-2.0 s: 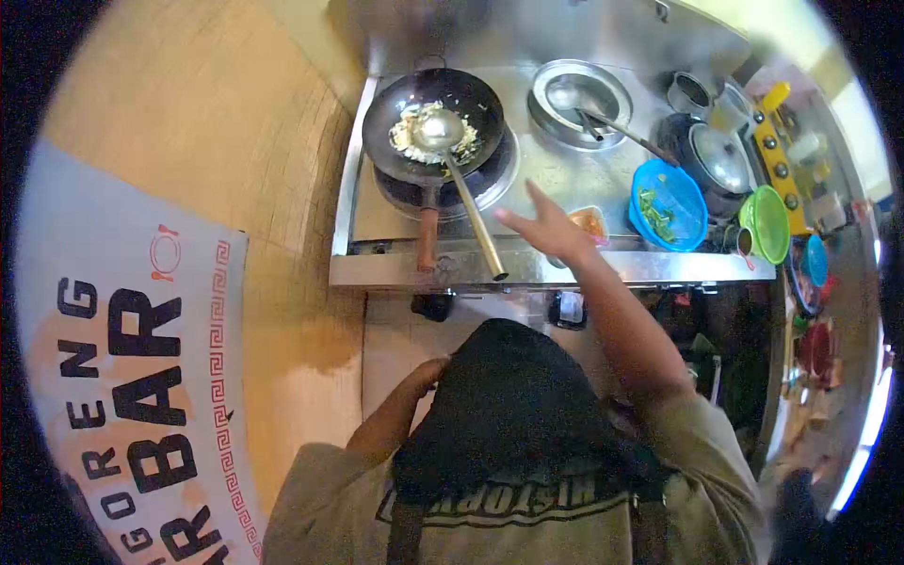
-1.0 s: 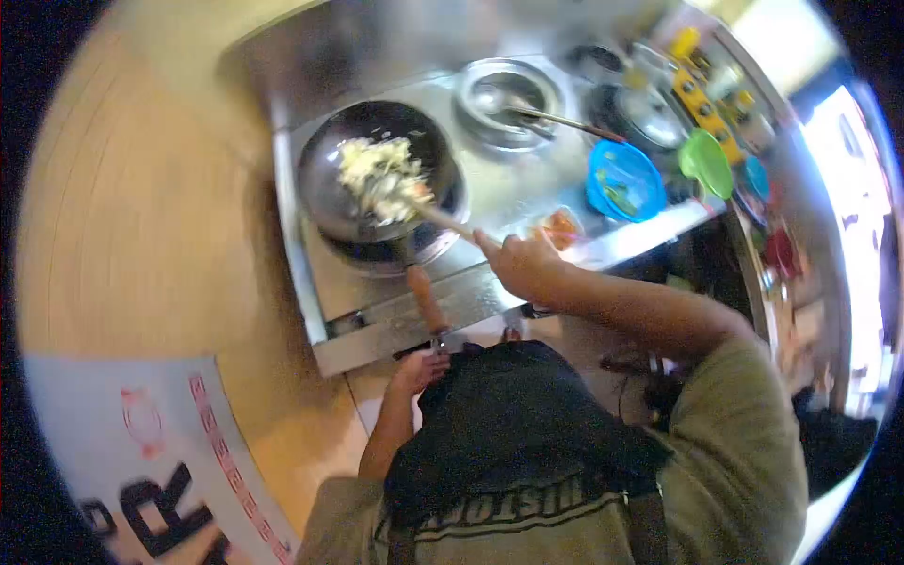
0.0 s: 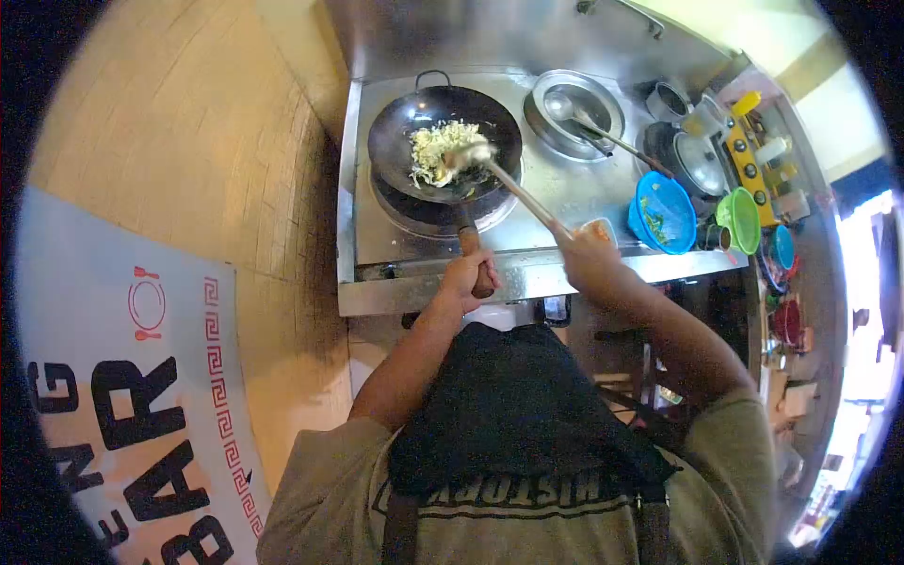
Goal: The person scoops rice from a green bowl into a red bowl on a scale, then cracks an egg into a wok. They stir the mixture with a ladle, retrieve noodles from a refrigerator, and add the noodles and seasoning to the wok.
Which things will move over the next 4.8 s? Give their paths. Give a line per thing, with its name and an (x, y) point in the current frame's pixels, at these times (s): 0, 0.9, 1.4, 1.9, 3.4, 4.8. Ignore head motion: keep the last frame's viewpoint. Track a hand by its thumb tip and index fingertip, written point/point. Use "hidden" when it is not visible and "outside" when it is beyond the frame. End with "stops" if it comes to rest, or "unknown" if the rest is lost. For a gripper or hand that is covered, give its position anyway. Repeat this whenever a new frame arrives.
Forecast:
long metal ladle with pale handle: (525, 198) (481, 176) (483, 186) (471, 174) (503, 175) (466, 188)
left hand: (488, 249)/(486, 258) (484, 263)/(481, 272) (478, 254)/(476, 264) (477, 252)/(474, 264) (480, 248)/(477, 256) (465, 252)/(464, 258)
right hand: (571, 256)/(556, 221) (508, 214)/(506, 190) (530, 221)/(524, 221) (501, 205)/(503, 209) (582, 214)/(546, 184) (504, 232)/(501, 226)

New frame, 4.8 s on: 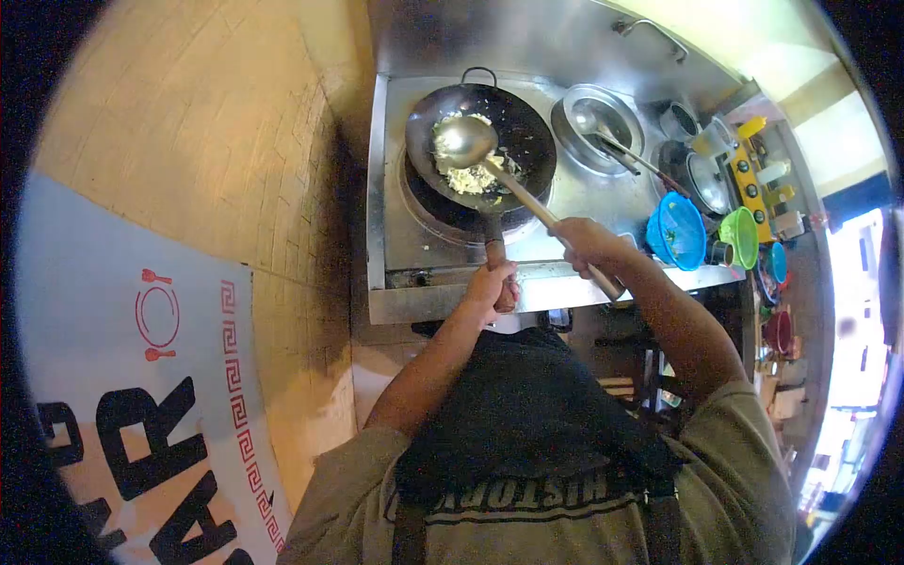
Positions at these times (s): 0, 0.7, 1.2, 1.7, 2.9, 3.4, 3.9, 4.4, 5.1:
black wok with wooden handle: (480, 148) (483, 146) (487, 147) (486, 147) (501, 165) (485, 150) stops
long metal ladle with pale handle: (534, 203) (552, 205) (572, 183) (571, 188) (571, 199) (576, 179) (536, 203) (540, 198) (553, 177)
left hand: (513, 264)/(510, 269) (517, 266)/(514, 275) (515, 262)/(513, 272) (512, 264)/(510, 274) (561, 275)/(560, 287) (515, 268)/(512, 277) (507, 268)/(504, 273) stops
right hand: (561, 247)/(554, 241) (580, 242)/(586, 238) (589, 215)/(604, 212) (590, 206)/(607, 225) (604, 237)/(588, 206) (602, 218)/(597, 193) (558, 226)/(557, 229) (563, 221)/(568, 225) (572, 204)/(581, 215)

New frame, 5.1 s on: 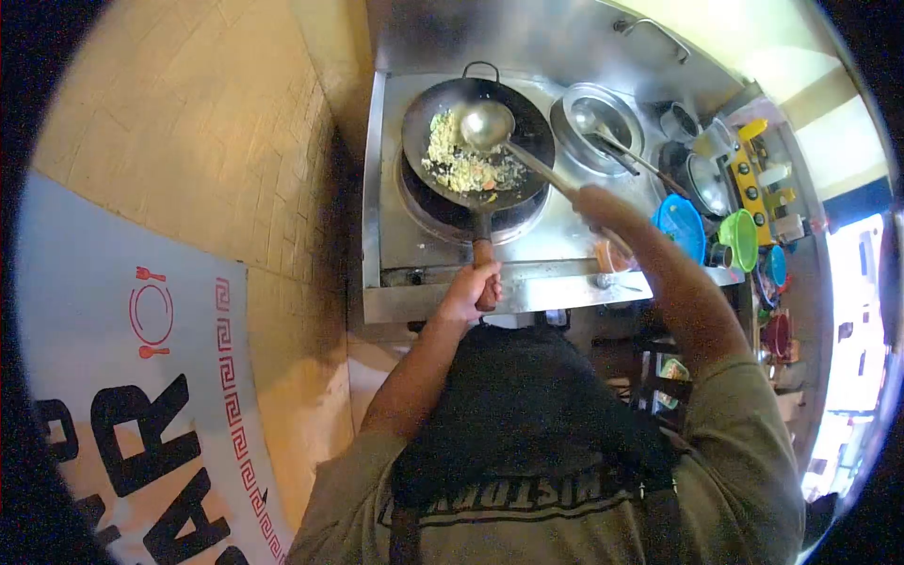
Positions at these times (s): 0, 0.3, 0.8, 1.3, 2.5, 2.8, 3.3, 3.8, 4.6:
black wok with wooden handle: (477, 144) (479, 143) (481, 143) (492, 159) (485, 149) (483, 146) (499, 149) (499, 149) (489, 146)
long metal ladle with pale handle: (551, 177) (548, 186) (544, 206) (565, 205) (575, 202) (568, 214) (550, 206) (573, 179) (616, 206)
left hand: (498, 264)/(494, 272) (500, 266)/(498, 275) (497, 260)/(496, 269) (538, 270)/(533, 277) (518, 263)/(515, 271) (506, 260)/(504, 269) (453, 328)/(474, 340) (501, 322)/(497, 325) (511, 269)/(510, 275)
right hand: (570, 204)/(578, 215) (572, 211)/(581, 212) (582, 247)/(567, 215) (586, 234)/(570, 205) (618, 252)/(600, 216) (606, 265)/(594, 237) (556, 246)/(558, 219) (601, 230)/(588, 194) (669, 244)/(644, 212)

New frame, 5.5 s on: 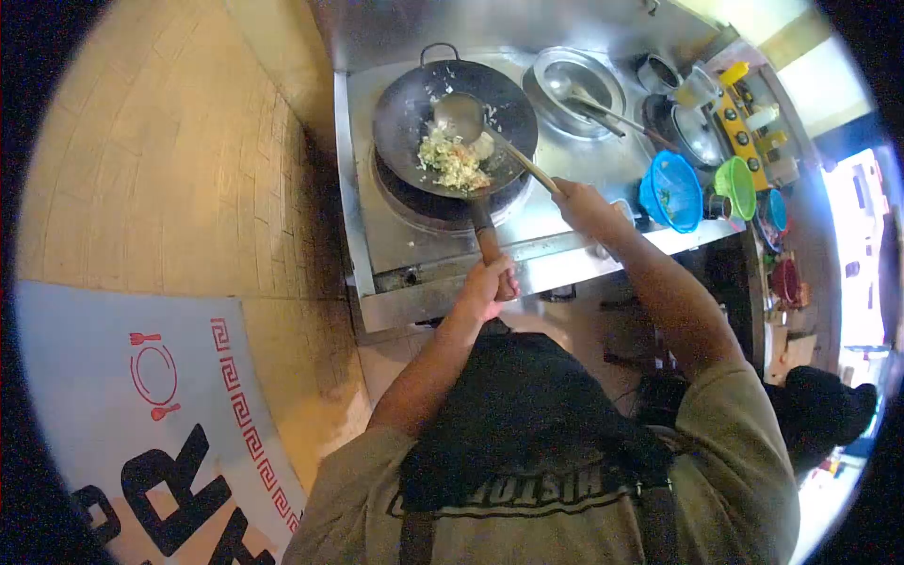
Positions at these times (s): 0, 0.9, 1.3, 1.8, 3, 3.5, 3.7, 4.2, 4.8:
black wok with wooden handle: (455, 129) (454, 143) (454, 139) (453, 136) (446, 155) (446, 155) (446, 155) (446, 155) (477, 145)
long metal ladle with pale handle: (530, 167) (531, 181) (564, 209) (549, 179) (508, 181) (536, 188) (535, 218) (496, 164) (552, 185)
left hand: (510, 261)/(508, 264) (523, 257)/(520, 264) (524, 251)/(520, 257) (522, 253)/(517, 259) (502, 423)/(522, 365) outside outside outside (532, 266)/(532, 277)
right hand: (558, 192)/(557, 188) (582, 226)/(562, 188) (608, 247)/(587, 209) (598, 243)/(592, 205) (549, 237)/(539, 200) (570, 232)/(561, 201) (582, 260)/(566, 227) (540, 209)/(528, 178) (601, 236)/(586, 201)

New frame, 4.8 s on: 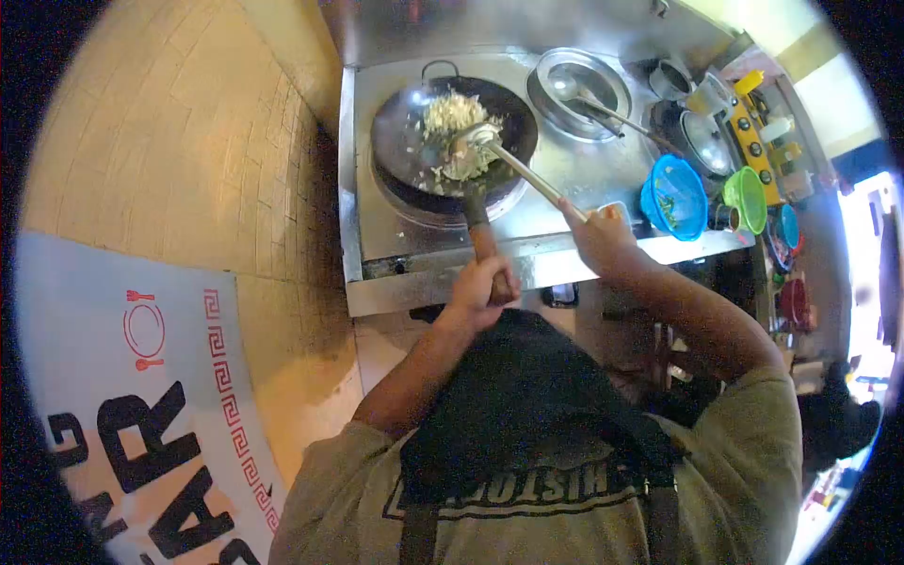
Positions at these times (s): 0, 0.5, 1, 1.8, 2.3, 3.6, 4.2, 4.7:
long metal ladle with pale handle: (534, 179) (556, 145) (504, 157) (475, 161) (576, 116) (505, 136) (515, 143) (522, 126)
left hand: (505, 258)/(505, 270) (499, 253)/(497, 258) (485, 252)/(483, 255) (483, 249)/(483, 257) (496, 248)/(493, 256) (485, 249)/(483, 249) (488, 254)/(486, 258) (486, 245)/(485, 251)
right hand: (584, 234)/(569, 197) (607, 185)/(587, 155) (527, 185)/(523, 172) (521, 207)/(511, 175) (642, 136)/(606, 116) (550, 157)/(543, 154) (556, 171)/(556, 163) (558, 151)/(559, 146)

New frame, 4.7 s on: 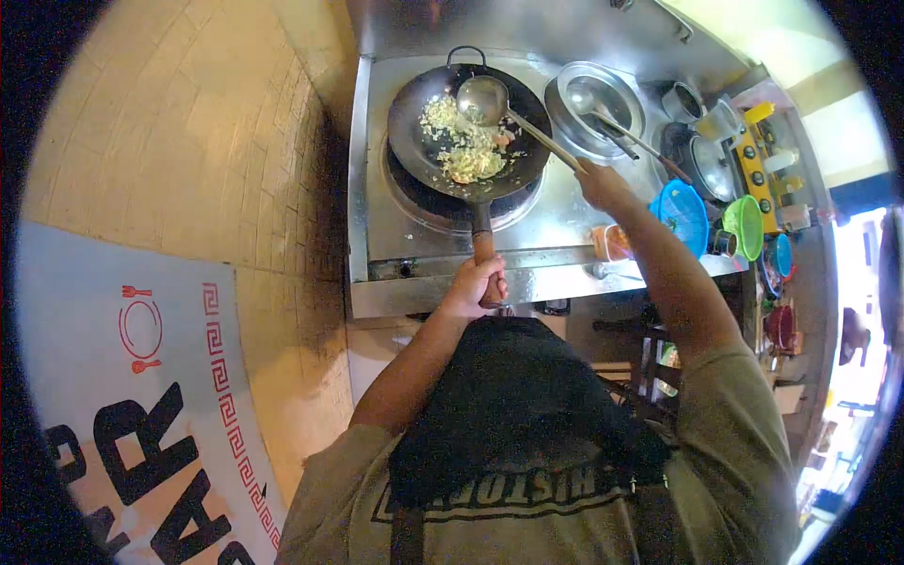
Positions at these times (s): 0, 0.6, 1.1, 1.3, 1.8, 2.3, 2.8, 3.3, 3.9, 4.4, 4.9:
black wok with wooden handle: (469, 133) (479, 151) (483, 147) (555, 177) (542, 298) (542, 298) (542, 298) (542, 298) hidden hidden hidden
long metal ladle with pale handle: (548, 144) (550, 199) (560, 204) (547, 202) (589, 309) hidden hidden hidden hidden hidden hidden
left hand: (501, 259)/(499, 264) (524, 270)/(520, 278) (509, 259)/(504, 269) (530, 261)/(533, 275) (560, 396)/(548, 378) (506, 522)/(505, 506) outside outside outside outside outside
right hand: (579, 171)/(578, 166) (591, 255)/(579, 213) (588, 256)/(584, 235) (531, 231)/(528, 228) (498, 495)/(493, 495) outside outside outside outside outside outside

